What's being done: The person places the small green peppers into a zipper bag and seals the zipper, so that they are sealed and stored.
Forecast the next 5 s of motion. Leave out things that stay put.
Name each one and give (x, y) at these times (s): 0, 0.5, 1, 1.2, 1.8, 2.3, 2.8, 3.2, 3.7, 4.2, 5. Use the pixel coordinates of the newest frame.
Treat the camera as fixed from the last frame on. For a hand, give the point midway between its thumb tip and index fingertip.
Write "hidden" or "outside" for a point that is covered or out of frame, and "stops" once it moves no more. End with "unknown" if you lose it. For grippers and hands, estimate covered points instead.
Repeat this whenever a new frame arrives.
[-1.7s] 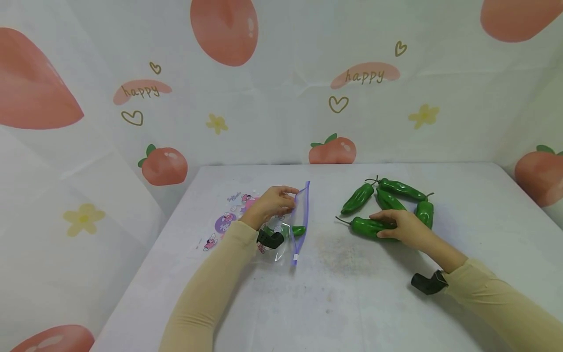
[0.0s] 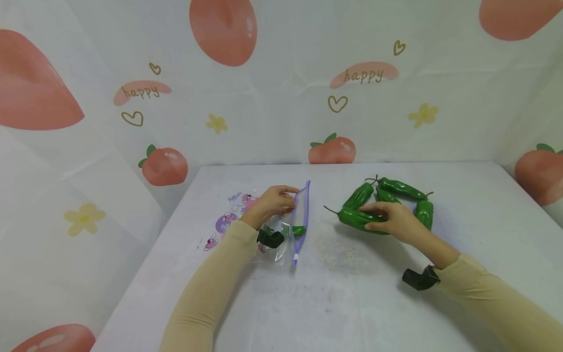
green pepper: (361, 220) (355, 221) (347, 222) (344, 223) (337, 229) (332, 233) (326, 236) (322, 236) (318, 237) (315, 236) (311, 234)
right hand: (362, 220) (356, 219) (347, 220) (344, 221) (337, 227) (331, 231) (324, 235) (320, 236) stops

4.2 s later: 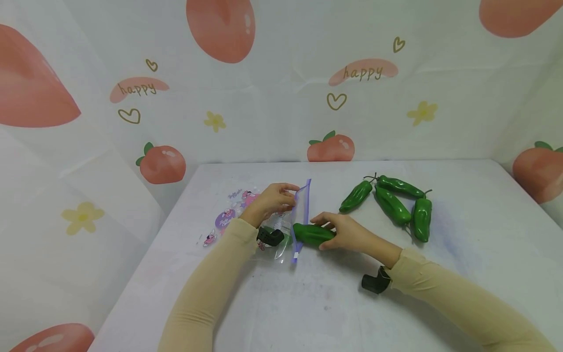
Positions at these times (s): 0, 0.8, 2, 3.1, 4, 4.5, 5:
green pepper: (314, 235) (310, 233) (299, 231) (290, 230) stops
right hand: (314, 237) (315, 234) (312, 232) (302, 234) (299, 239) (301, 236) (306, 225)

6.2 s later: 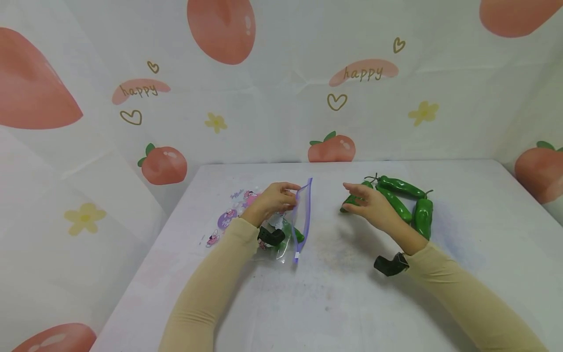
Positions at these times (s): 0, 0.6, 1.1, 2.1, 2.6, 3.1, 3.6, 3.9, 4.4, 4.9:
right hand: (342, 195) (351, 198) stops

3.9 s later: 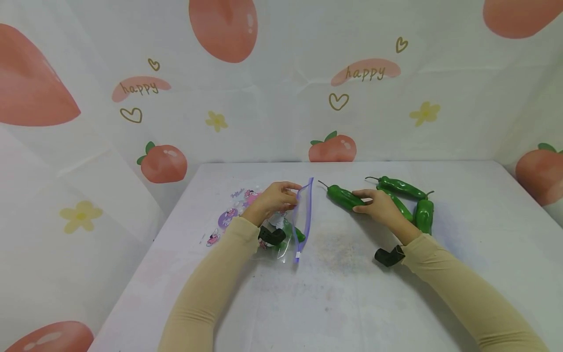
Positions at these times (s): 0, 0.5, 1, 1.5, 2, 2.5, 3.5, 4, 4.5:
green pepper: (347, 198) (347, 197) (348, 197) (348, 200) (347, 204) (344, 211) (334, 226) (329, 230) (326, 232)
right hand: (352, 201) (353, 200) (354, 200) (355, 203) (354, 207) (351, 214) (342, 229) (336, 232) (333, 234)

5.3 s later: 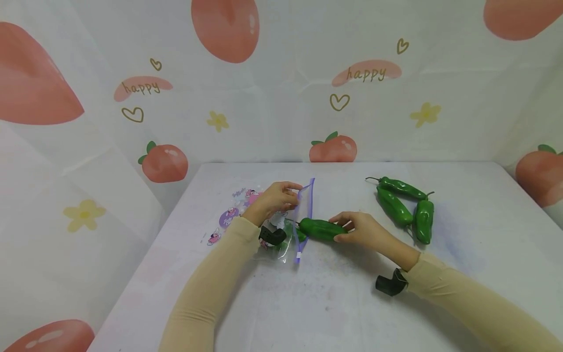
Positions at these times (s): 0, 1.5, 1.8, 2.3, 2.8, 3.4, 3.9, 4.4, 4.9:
green pepper: (323, 230) (311, 223) (309, 222) (303, 220) (300, 221) (298, 222) (295, 224) stops
right hand: (331, 232) (324, 225) (323, 224) (318, 224) (313, 226) (308, 229) (305, 232) (303, 235) (302, 236)

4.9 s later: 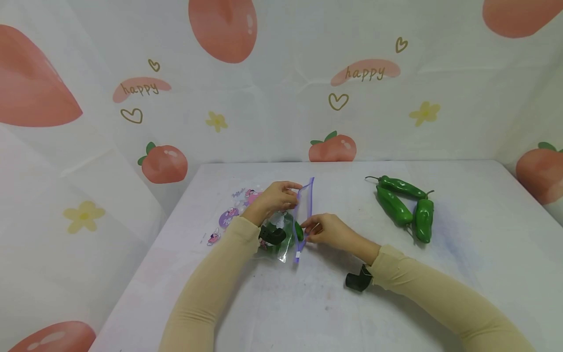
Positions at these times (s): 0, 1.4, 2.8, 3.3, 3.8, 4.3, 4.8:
right hand: (302, 236) (314, 218) (354, 189) (370, 187) (378, 193) (382, 198) (385, 201)

